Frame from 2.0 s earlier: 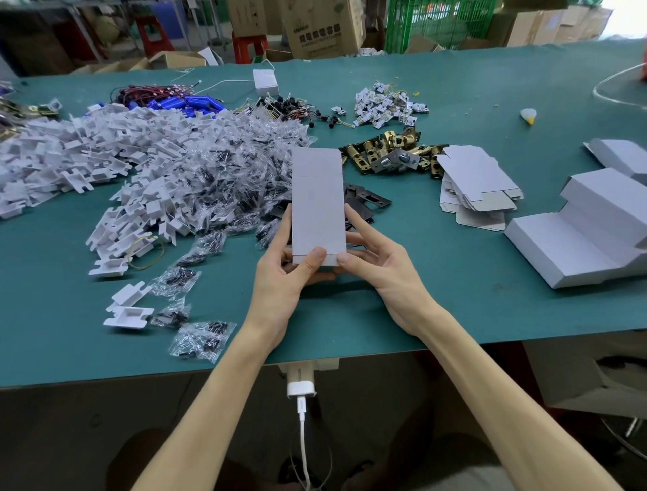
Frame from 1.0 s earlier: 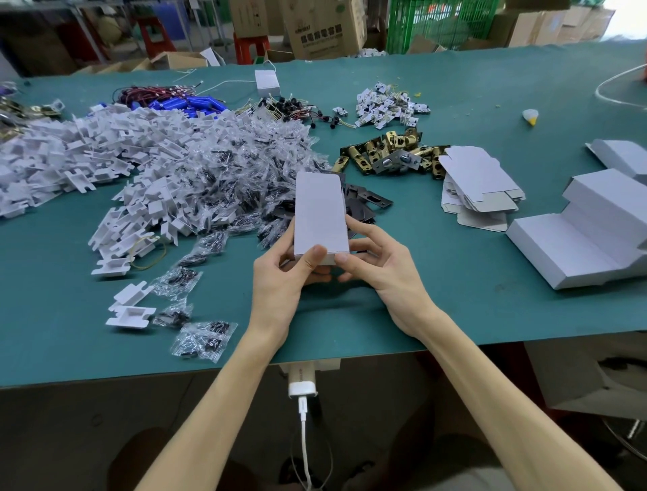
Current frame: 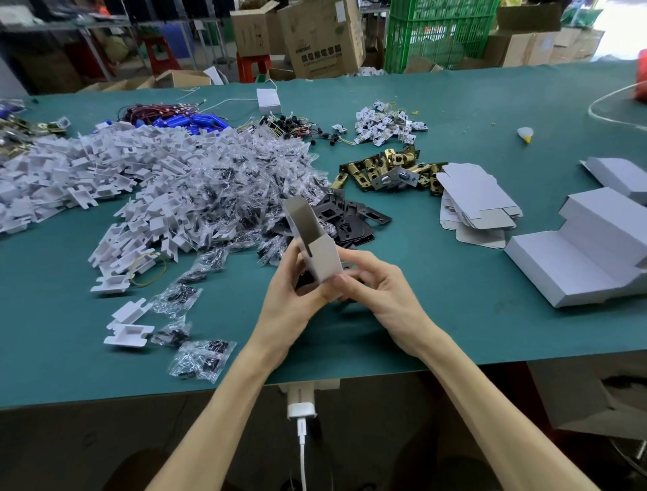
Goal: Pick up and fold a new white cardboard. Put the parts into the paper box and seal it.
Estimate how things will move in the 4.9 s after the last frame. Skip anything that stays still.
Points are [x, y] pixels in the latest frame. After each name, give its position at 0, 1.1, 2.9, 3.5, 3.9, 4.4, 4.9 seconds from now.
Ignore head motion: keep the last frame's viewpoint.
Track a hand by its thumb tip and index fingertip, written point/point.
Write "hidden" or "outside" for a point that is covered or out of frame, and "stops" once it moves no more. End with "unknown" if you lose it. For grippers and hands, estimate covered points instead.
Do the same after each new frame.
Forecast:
small white cardboard box: [315, 245] [333, 242] hidden hidden [322, 262] [318, 236] [321, 236]
left hand: [343, 268]/[326, 244] [315, 260]/[320, 246] unknown
right hand: [333, 275]/[324, 247] [354, 255]/[345, 247] [191, 286]/[200, 259] unknown

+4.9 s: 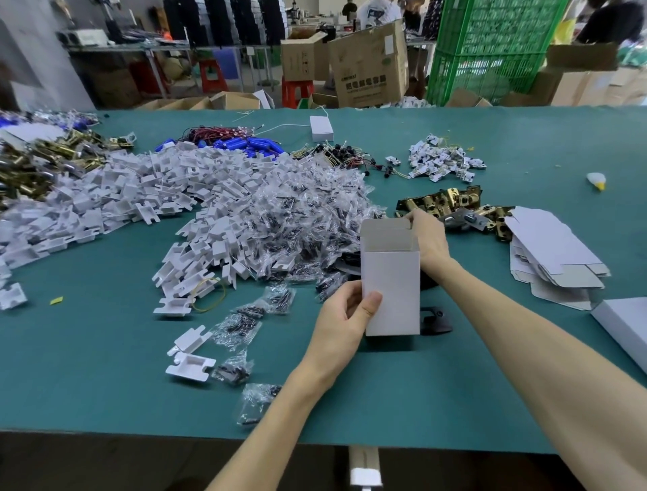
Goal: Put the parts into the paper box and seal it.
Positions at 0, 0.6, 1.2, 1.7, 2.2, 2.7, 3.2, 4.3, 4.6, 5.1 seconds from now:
small white cardboard box: [391, 280] [388, 282] [403, 296] [406, 295] [404, 301] [406, 297] [402, 305] [391, 340] [393, 345] [391, 357]
brass door latch: [406, 217] [453, 208] [416, 222] [415, 249] hidden hidden hidden hidden hidden hidden
left hand: [374, 291]/[376, 285] [374, 292]/[375, 283] [391, 305]/[388, 284] [395, 310]/[392, 286] [399, 316]/[397, 290] [393, 310]/[384, 279] [390, 300]/[374, 253] [382, 301]/[387, 298] [386, 304]/[388, 296] [378, 288]/[383, 305]
right hand: [405, 228]/[403, 226] [440, 201]/[433, 207] [379, 228]/[426, 217] [389, 241]/[433, 222] [386, 270]/[404, 280] [413, 260]/[417, 248] [419, 291]/[427, 259] [412, 297]/[409, 305] [412, 299]/[429, 293] [403, 301]/[405, 312]

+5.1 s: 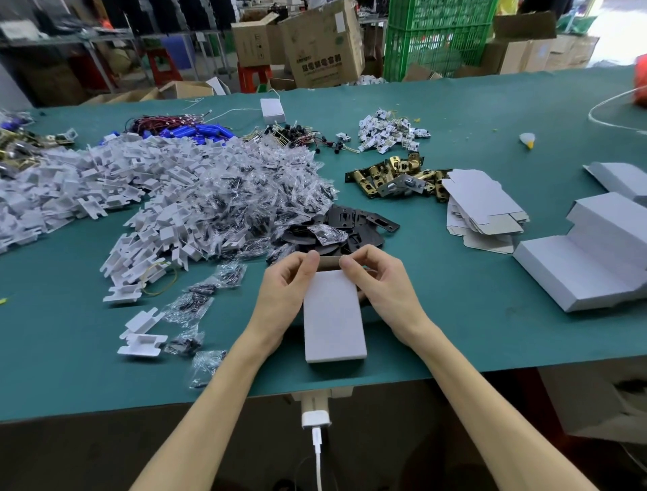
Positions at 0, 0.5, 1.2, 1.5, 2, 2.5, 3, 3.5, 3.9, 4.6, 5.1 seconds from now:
small white cardboard box: [334, 312] [333, 314] [334, 319] [331, 316] [331, 318] [332, 320] [333, 324] [336, 326] [338, 327] [338, 329] [339, 307]
left hand: [315, 250]/[325, 267] [319, 259]/[328, 265] [322, 269]/[326, 264] [316, 266]/[319, 265] [323, 266]/[317, 269] [322, 268]/[317, 272] [325, 271]/[321, 275] [330, 272]/[323, 275] [330, 271]/[326, 271] [335, 273]/[324, 284] [328, 267]/[326, 262]
right hand: [341, 260]/[345, 270] [343, 255]/[341, 274] [343, 264]/[339, 268] [331, 276]/[333, 260] [331, 276]/[337, 263] [328, 280]/[335, 269] [348, 270]/[338, 266] [348, 270]/[339, 266] [348, 271]/[341, 267] [351, 275]/[350, 275] [347, 265]/[351, 265]

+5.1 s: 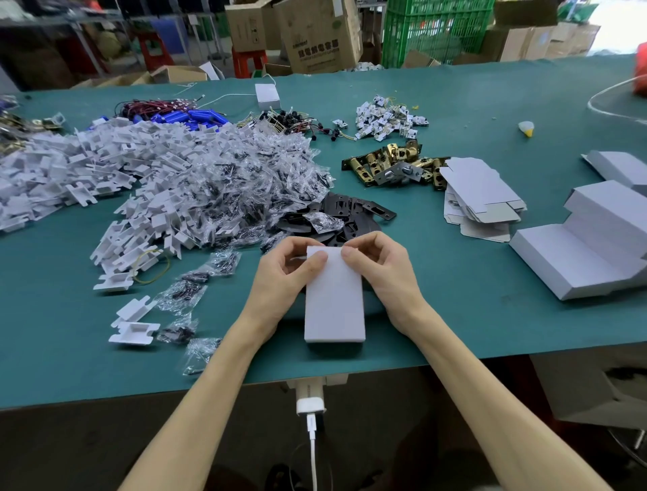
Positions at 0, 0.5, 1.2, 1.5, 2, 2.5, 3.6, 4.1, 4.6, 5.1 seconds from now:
small white cardboard box: [335, 295] [334, 295] [343, 274] [341, 262] [340, 282] [341, 287] [319, 274] [318, 278] [318, 288] [316, 293]
left hand: [323, 255]/[322, 250] [322, 256]/[320, 253] [326, 254]/[325, 235] [331, 260]/[323, 243] [310, 238]/[316, 253] [307, 240]/[309, 268] [304, 233]/[326, 243] [293, 231]/[326, 242] [313, 266]/[331, 253] [319, 268]/[326, 259]
right hand: [343, 252]/[347, 252] [344, 247]/[349, 254] [366, 232]/[369, 238] [365, 228]/[366, 225] [345, 244]/[343, 234] [339, 250]/[338, 240] [342, 246]/[336, 222] [320, 262]/[324, 225] [355, 258]/[334, 234] [343, 279]/[325, 244]

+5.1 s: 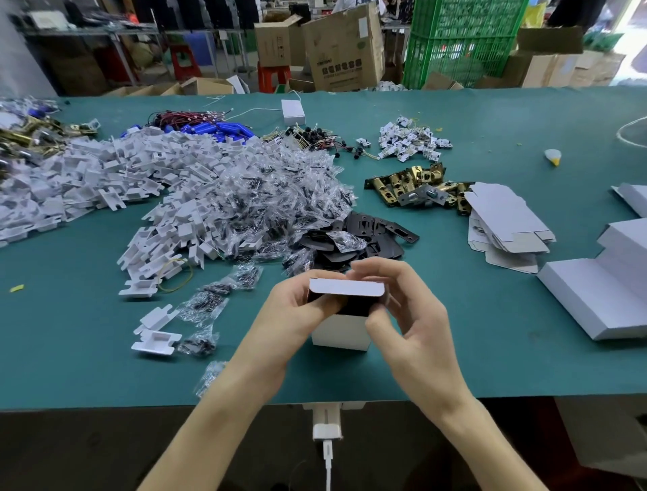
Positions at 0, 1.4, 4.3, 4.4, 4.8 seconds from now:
small white cardboard box: [343, 318] [343, 310] hidden [349, 289] [348, 282]
white plastic insert: hidden hidden [242, 193] [275, 191] [359, 210]
left hand: [347, 292]/[352, 282] [336, 300]/[359, 283] unknown
right hand: [371, 306]/[357, 270] [351, 300]/[327, 268] [243, 209]/[240, 184] [277, 205]/[273, 182] [354, 226]/[356, 209]

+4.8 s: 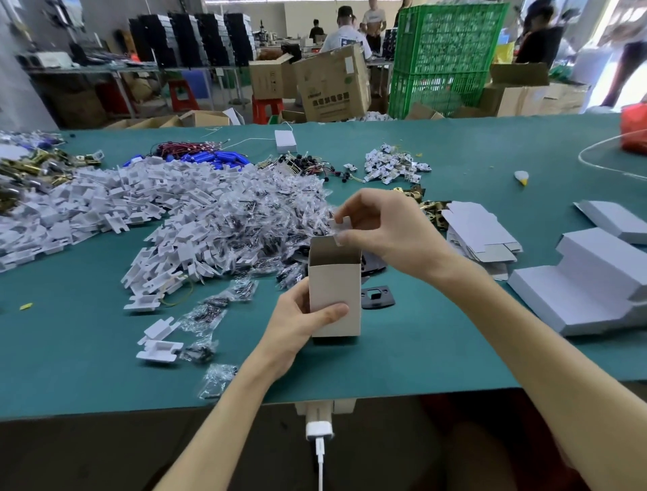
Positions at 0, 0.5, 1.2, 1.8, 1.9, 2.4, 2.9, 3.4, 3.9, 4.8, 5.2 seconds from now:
small white cardboard box: [335, 290] [334, 292] [329, 284] [302, 279] [304, 279] [311, 283] [313, 284] [322, 287] [325, 294] stops
black metal strike plate: [377, 298] [377, 298] [377, 298] [368, 294] [366, 293] [371, 295] [382, 290] [386, 265] [311, 248] hidden hidden
white plastic insert: [342, 225] [343, 249] hidden hidden hidden hidden hidden hidden hidden hidden hidden
left hand: [348, 306]/[340, 280] [349, 307]/[339, 280] [339, 300]/[330, 279] [295, 267]/[306, 271] [298, 270]/[307, 274] [310, 270]/[315, 275] [312, 272]/[319, 277] [331, 283]/[323, 275] [335, 291]/[326, 277] stops
right hand: [338, 238]/[339, 223] [339, 246]/[338, 234] [384, 236]/[380, 234] [345, 278]/[364, 268] [354, 292]/[379, 279] [365, 297]/[382, 287] [376, 292]/[394, 294] [384, 259]/[380, 255] [327, 244]/[318, 233] [333, 252]/[321, 257] [325, 254]/[319, 260]

